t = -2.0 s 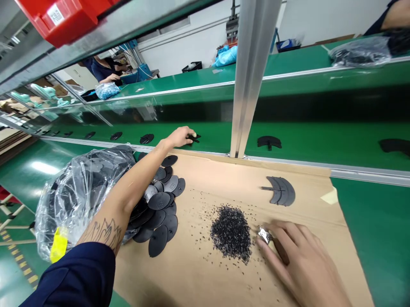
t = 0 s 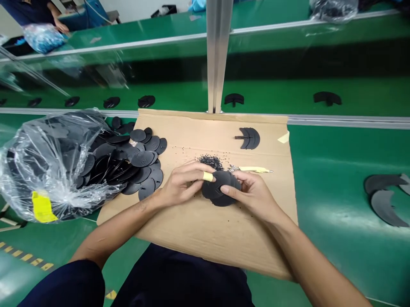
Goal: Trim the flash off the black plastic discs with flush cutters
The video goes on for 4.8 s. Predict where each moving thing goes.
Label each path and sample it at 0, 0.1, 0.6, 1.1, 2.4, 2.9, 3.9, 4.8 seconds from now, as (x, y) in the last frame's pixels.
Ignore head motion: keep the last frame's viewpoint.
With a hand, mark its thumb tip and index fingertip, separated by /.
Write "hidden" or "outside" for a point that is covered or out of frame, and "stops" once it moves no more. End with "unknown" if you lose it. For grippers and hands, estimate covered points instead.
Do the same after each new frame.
yellow-handled flush cutters: (247, 171) (247, 171) (247, 171) (247, 171) (247, 171) (247, 171) (234, 183) (233, 186)
black crescent plastic piece: (224, 192) (226, 191) (222, 192) (221, 192) (213, 194) (213, 194) (208, 182) (207, 183)
black plastic disc: (215, 184) (218, 185) (218, 189) (218, 190) (213, 196) (212, 196) (207, 183) (206, 185)
left hand: (204, 177)/(216, 180) (204, 177)/(215, 171) (211, 183)/(213, 173) (211, 183)/(214, 173) (216, 195)/(217, 186) (218, 198)/(219, 188) (210, 184)/(210, 175) (211, 188)/(212, 177)
right hand: (221, 186)/(221, 185) (220, 185)/(224, 187) (215, 187)/(225, 193) (215, 186)/(225, 194) (221, 192)/(210, 192) (219, 194)/(209, 193) (225, 187)/(220, 171) (225, 187)/(224, 176)

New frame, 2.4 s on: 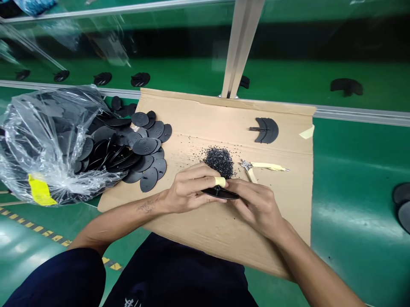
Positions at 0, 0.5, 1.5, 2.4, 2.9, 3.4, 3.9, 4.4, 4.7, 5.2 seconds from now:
yellow-handled flush cutters: (255, 169) (255, 169) (247, 183) (244, 185) (244, 183) (252, 204) (244, 186) (244, 187) (243, 189) (243, 179)
black crescent plastic piece: (221, 192) (221, 192) (213, 176) (214, 179) (213, 176) (222, 185) (223, 186) (224, 189) (224, 191) (223, 183)
black plastic disc: (220, 194) (220, 194) (211, 177) (213, 179) (212, 176) (221, 187) (221, 189) (223, 192) (223, 194) (222, 185)
left hand: (227, 196)/(229, 186) (228, 199)/(231, 188) (219, 182)/(221, 172) (221, 186)/(223, 175) (217, 178)/(217, 170) (210, 176)/(224, 176) (209, 178)/(224, 175) (209, 180)/(223, 180) (211, 182)/(226, 181) (214, 181)/(225, 175)
right hand: (230, 192)/(219, 191) (229, 193)/(218, 191) (237, 187)/(232, 169) (236, 186)/(236, 174) (230, 188)/(232, 171) (238, 195)/(234, 189) (242, 182)/(234, 172) (249, 179)/(238, 174) (253, 179)/(241, 178) (249, 175)/(241, 169)

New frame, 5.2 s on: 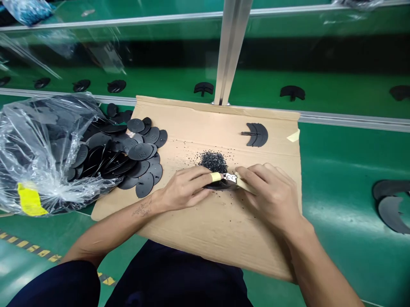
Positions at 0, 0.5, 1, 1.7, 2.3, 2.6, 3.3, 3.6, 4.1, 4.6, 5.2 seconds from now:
yellow-handled flush cutters: (237, 180) (249, 191) (247, 171) (265, 168) (259, 171) stops
black crescent plastic piece: (218, 184) (215, 185) (183, 100) (157, 88) stops
black plastic disc: (217, 186) (213, 186) (183, 100) (157, 88) stops
black crescent plastic piece: (204, 88) (204, 88) (204, 88) (202, 86) (220, 181) (228, 177) (229, 189) (227, 191) (227, 187) (220, 187) (215, 195)
black plastic disc: (161, 138) (161, 138) (161, 138) (161, 138) (161, 138) (159, 136) (216, 181) (214, 184) (217, 183) (217, 188) (211, 195)
left hand: (209, 183)/(220, 177) (209, 173)/(218, 181) (174, 95)/(178, 98) (197, 85)/(197, 83) (209, 180)/(212, 178) (160, 132)/(165, 138) (202, 173)/(208, 180) (203, 179)/(210, 186) (211, 181)/(215, 169) (216, 184)/(213, 185) (216, 197)/(220, 186)
right hand: (242, 176)/(234, 170) (239, 181)/(234, 181) (243, 168)/(243, 162) (247, 165)/(246, 164) (225, 185)/(213, 172) (228, 178)/(225, 175) (226, 186)/(228, 189) (222, 185)/(225, 188) (222, 182)/(227, 185) (219, 188)/(223, 195) (222, 195)/(212, 191)

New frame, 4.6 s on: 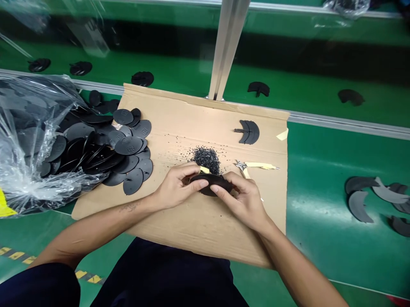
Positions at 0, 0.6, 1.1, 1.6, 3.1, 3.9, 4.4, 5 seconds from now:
yellow-handled flush cutters: (250, 169) (250, 169) (250, 169) (248, 171) (231, 178) (223, 196) (225, 183) (222, 186)
black crescent plastic piece: (213, 183) (207, 191) (207, 193) (201, 174) (199, 174) (203, 182) (204, 185) (204, 187)
black plastic disc: (211, 185) (205, 193) (205, 194) (199, 174) (196, 174) (201, 183) (202, 186) (202, 188)
left hand: (209, 180)/(205, 181) (209, 193)/(213, 183) (210, 194)/(213, 186) (199, 171)/(203, 162) (202, 177)/(203, 169) (202, 181)/(209, 175) (204, 182)/(210, 178) (204, 186)/(210, 180)
right hand: (212, 185)/(216, 191) (214, 191)/(204, 187) (214, 193)/(204, 188) (245, 178)/(252, 162) (217, 183)/(220, 166) (219, 190)/(213, 181) (223, 177)/(218, 171) (227, 178)/(220, 177)

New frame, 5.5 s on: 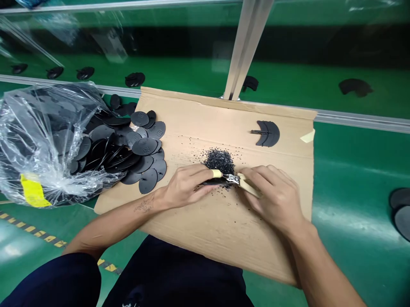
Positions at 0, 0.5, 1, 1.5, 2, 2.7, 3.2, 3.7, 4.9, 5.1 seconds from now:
yellow-handled flush cutters: (242, 182) (247, 181) (251, 189) (259, 183) (258, 182) (258, 183) (258, 190) (260, 186) (249, 203) (237, 209)
black crescent plastic piece: (215, 181) (214, 181) (218, 188) (229, 178) (230, 177) (230, 180) (231, 183) (233, 179) (226, 184) (221, 189)
left hand: (219, 184)/(221, 175) (219, 185)/(222, 173) (223, 196)/(223, 183) (212, 174)/(210, 180) (210, 170)/(212, 174) (213, 185)/(216, 177) (215, 202)/(213, 190) (218, 187)/(218, 173) (218, 197)/(224, 177) (219, 199)/(227, 178)
right hand: (242, 180)/(238, 173) (243, 180)/(239, 170) (232, 188)/(233, 183) (239, 183)/(245, 190) (239, 180)/(245, 188) (239, 180)/(244, 184) (236, 186)/(242, 189) (238, 181)/(247, 186) (236, 194)/(235, 194) (231, 199)/(228, 197)

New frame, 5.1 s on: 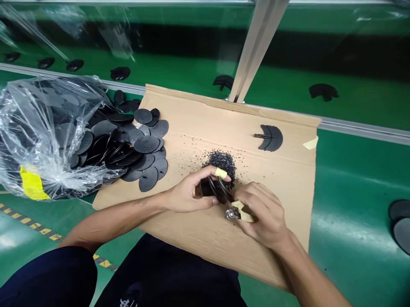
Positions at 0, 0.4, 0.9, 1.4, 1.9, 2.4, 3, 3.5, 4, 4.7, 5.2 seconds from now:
yellow-handled flush cutters: (238, 211) (235, 206) (235, 207) (232, 208) (254, 197) (254, 175) (255, 179) (255, 179) (258, 175) (273, 175) (273, 175)
black crescent plastic piece: (222, 190) (215, 189) (212, 188) (209, 190) (218, 188) (186, 59) (179, 74) (177, 76) (159, 73) stops
black plastic disc: (213, 189) (211, 189) (208, 189) (206, 190) (215, 188) (186, 59) (179, 74) (177, 76) (159, 73) stops
black crescent plastic piece: (224, 81) (224, 81) (224, 81) (224, 81) (224, 81) (224, 81) (224, 81) (224, 81) (211, 60) (256, 185) (245, 191)
black plastic disc: (147, 144) (147, 144) (147, 144) (147, 144) (147, 144) (147, 144) (147, 144) (147, 144) (147, 144) (149, 140) (226, 182)
left hand: (220, 200)/(229, 180) (221, 203)/(230, 179) (222, 203)/(232, 176) (224, 206)/(223, 187) unknown
right hand: (232, 201)/(230, 200) (230, 199)/(228, 196) (230, 200)/(225, 195) (227, 201)/(223, 197) (239, 189)/(238, 186) (251, 174)/(249, 167) (255, 174)/(251, 173) (256, 174)/(252, 174) (253, 174)/(253, 160) (247, 174)/(241, 169) (236, 190)/(237, 182)

